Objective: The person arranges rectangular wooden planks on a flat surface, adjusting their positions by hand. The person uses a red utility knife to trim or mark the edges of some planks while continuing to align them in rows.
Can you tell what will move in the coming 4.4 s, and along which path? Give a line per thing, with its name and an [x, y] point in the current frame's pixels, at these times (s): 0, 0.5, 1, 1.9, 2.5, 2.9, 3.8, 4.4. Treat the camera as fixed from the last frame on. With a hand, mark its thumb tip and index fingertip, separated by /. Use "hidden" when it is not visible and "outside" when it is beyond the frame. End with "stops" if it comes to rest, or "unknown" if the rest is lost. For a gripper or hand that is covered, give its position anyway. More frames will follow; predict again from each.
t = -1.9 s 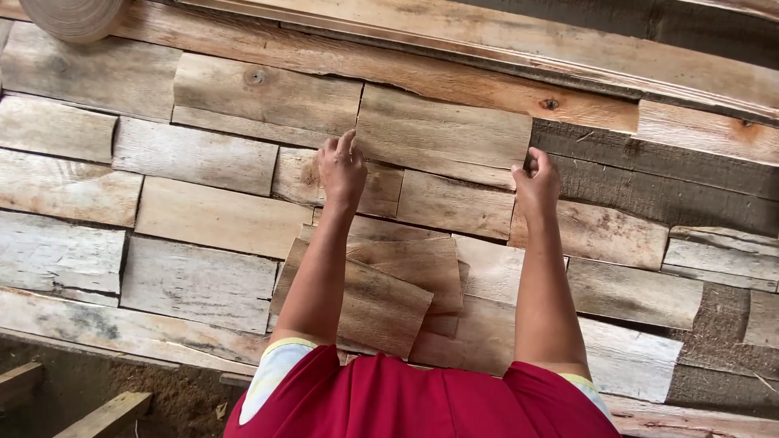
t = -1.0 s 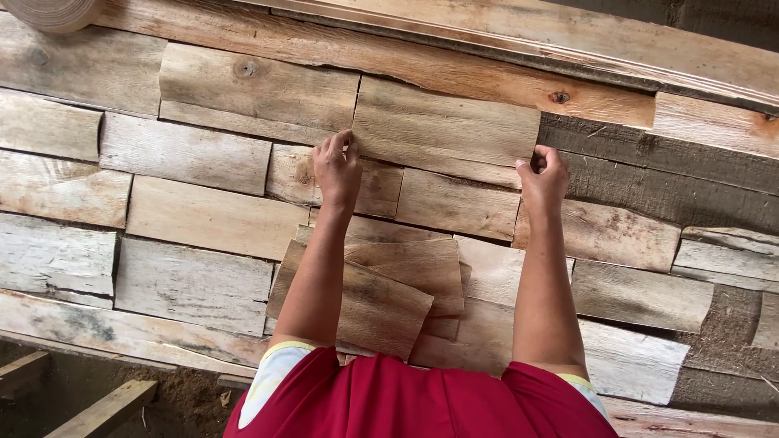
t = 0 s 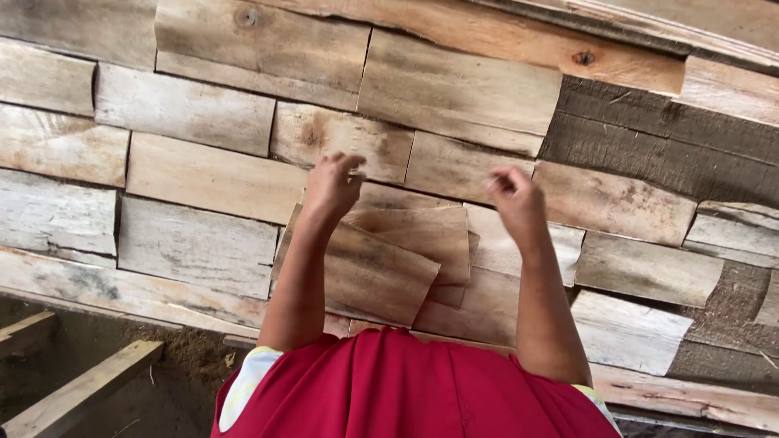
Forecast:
wide tan veneer sheet with a split edge: [459, 92] [459, 92] [459, 92] [455, 94] [461, 115] [387, 220] [357, 136] [369, 231]
long brown veneer sheet with a dark smudge: [359, 274] [360, 269] [382, 229] [386, 247] [386, 247] [386, 247] [384, 183] [357, 264]
short tan veneer sheet with a knot: [420, 236] [420, 236] [420, 236] [420, 236] [420, 236] [412, 242] [397, 253] [438, 236]
left hand: [364, 178]/[365, 163] [344, 250]/[342, 212] [317, 213]/[306, 184] [355, 109]/[347, 94] [346, 119]/[344, 106] [288, 199]/[290, 186] [258, 192]/[249, 186] [278, 217]/[273, 198]
right hand: [482, 183]/[488, 172] [422, 276]/[435, 255] [459, 247]/[464, 236] [535, 128]/[557, 110] [551, 158]/[562, 147] [455, 270]/[462, 261] [455, 252]/[470, 246] [466, 258]/[475, 251]

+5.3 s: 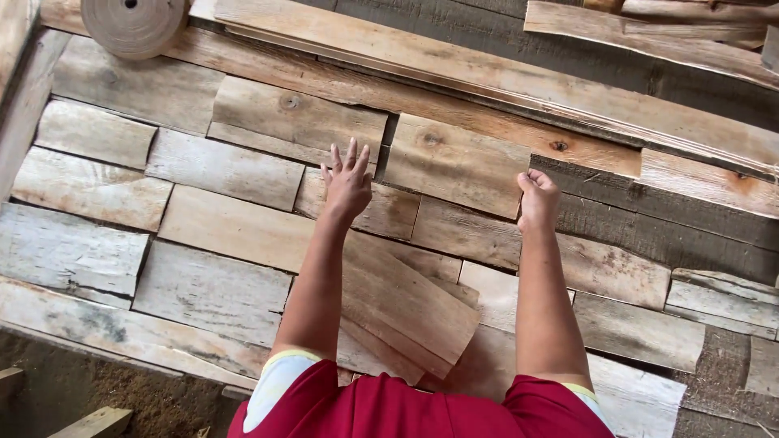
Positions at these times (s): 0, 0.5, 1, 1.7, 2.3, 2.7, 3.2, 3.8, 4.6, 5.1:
left hand: [370, 177]/[369, 148] [382, 166]/[382, 138] [386, 168]/[390, 142] [386, 171]/[389, 144] [387, 173]/[389, 144] [386, 173]/[388, 144] [436, 178]/[436, 150] [436, 186]/[436, 157] stops
right hand: [523, 174]/[526, 170] [507, 171]/[511, 166] [504, 174]/[508, 169] [500, 175]/[504, 172] [500, 175]/[503, 171] [501, 174]/[505, 171] [498, 160]/[514, 148] [500, 160]/[510, 149] [485, 180]/[505, 156] [493, 202]/[510, 174]

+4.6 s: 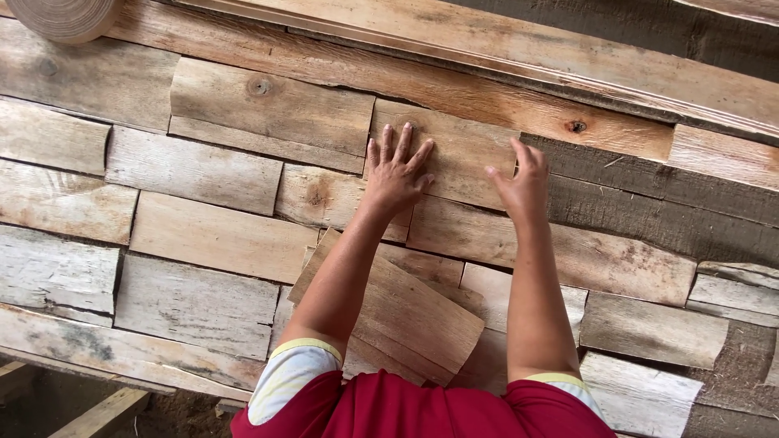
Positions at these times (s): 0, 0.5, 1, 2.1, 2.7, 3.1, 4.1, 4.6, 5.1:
wide tan veneer sheet with a split edge: [397, 304] [397, 304] [397, 304] [397, 307] [558, 290] [613, 209] [610, 189] stops
left hand: [432, 179]/[431, 143] [434, 180]/[431, 142] [434, 184]/[430, 140] [315, 263]/[307, 257] [442, 253]/[437, 233] [483, 200]/[488, 179] [516, 195]/[510, 164] [513, 196]/[512, 164] [512, 196]/[517, 170]
right hand: [489, 170]/[512, 141] [498, 193]/[517, 160] [510, 189]/[533, 160] [478, 339]/[482, 340] [659, 325]/[673, 308] [712, 245]/[728, 230] [690, 205]/[705, 191] [691, 206]/[703, 190] [687, 205]/[698, 190]

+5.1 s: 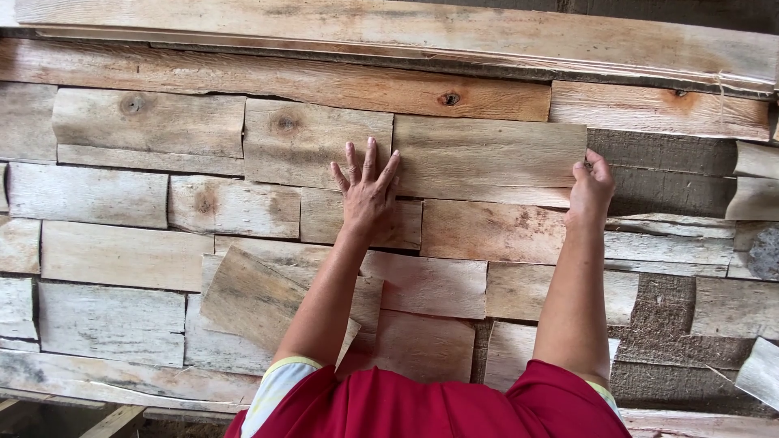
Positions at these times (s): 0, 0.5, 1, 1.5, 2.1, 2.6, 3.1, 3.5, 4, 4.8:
long brown veneer sheet with a dark smudge: [269, 307] [269, 307] [269, 307] [269, 307] [269, 307] [269, 307] [269, 307] [295, 303] [297, 303] [393, 302]
left hand: [398, 180]/[398, 153] [398, 181]/[399, 154] [397, 181]/[398, 153] [395, 181]/[397, 153] [395, 178]/[394, 150] [397, 179]/[393, 150] [315, 214]/[313, 196] [268, 295]/[228, 263] [249, 291]/[217, 265] [291, 311]/[295, 292]
right hand: [580, 166]/[588, 149] [579, 167]/[587, 150] [578, 166]/[586, 150] [612, 169]/[607, 156] [599, 169]/[603, 160] [574, 170]/[585, 162] [457, 244]/[461, 229] [362, 338]/[374, 309] [341, 340]/[352, 328] [473, 335]/[477, 319]

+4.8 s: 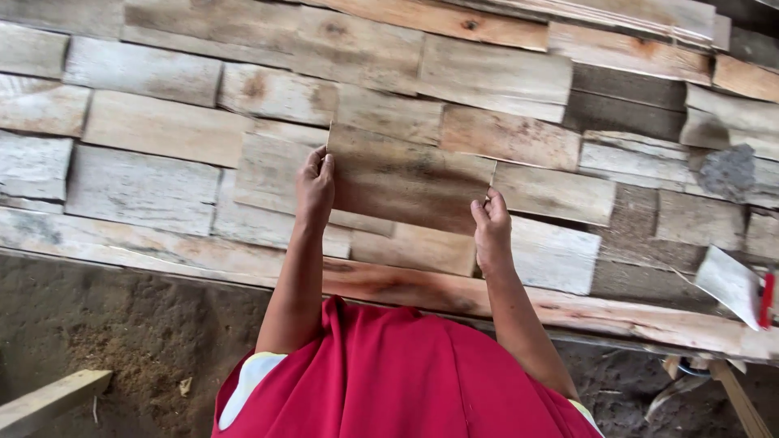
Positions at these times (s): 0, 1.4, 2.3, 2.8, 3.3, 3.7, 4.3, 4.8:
long brown veneer sheet with a dark smudge: [409, 178] [629, 246] [616, 270] stops
wavy beige veneer sheet: [733, 122] [733, 122] [733, 122] [722, 118] [676, 91] [624, 97] [608, 98] [611, 97]
left hand: [329, 155]/[331, 145] [583, 237]/[576, 221] [678, 139]/[665, 126] [671, 125]/[658, 119] [653, 103]/[654, 69] [642, 116]/[618, 96] [621, 119]/[599, 99] [620, 120]/[599, 99]
right hand: [477, 202]/[481, 190] [739, 250]/[740, 239] outside outside [751, 106]/[756, 99] [683, 107]/[686, 101] [667, 110]/[669, 104] [667, 109]/[669, 103]

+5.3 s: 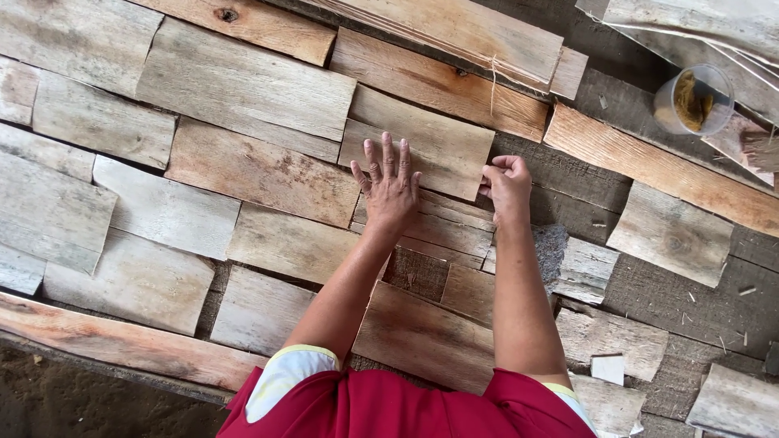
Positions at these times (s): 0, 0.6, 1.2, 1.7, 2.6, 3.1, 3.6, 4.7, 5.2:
long brown veneer sheet with a dark smudge: [426, 338] [426, 338] [434, 329] [526, 297] [596, 181] [565, 183] [559, 184] [548, 191] [543, 192]
left hand: [417, 173]/[403, 143] [415, 272]/[409, 267] [388, 323]/[373, 306] [462, 294]/[457, 252] [500, 220]/[512, 212] [537, 252]/[540, 220] [546, 282]/[542, 226] stops
right hand: [488, 169]/[497, 160] [491, 280]/[490, 271] [512, 366]/[520, 353] [631, 343]/[643, 339] [684, 229]/[703, 219] [650, 215]/[663, 203] [648, 208]/[660, 196] [631, 214]/[645, 202] [622, 214]/[633, 203]

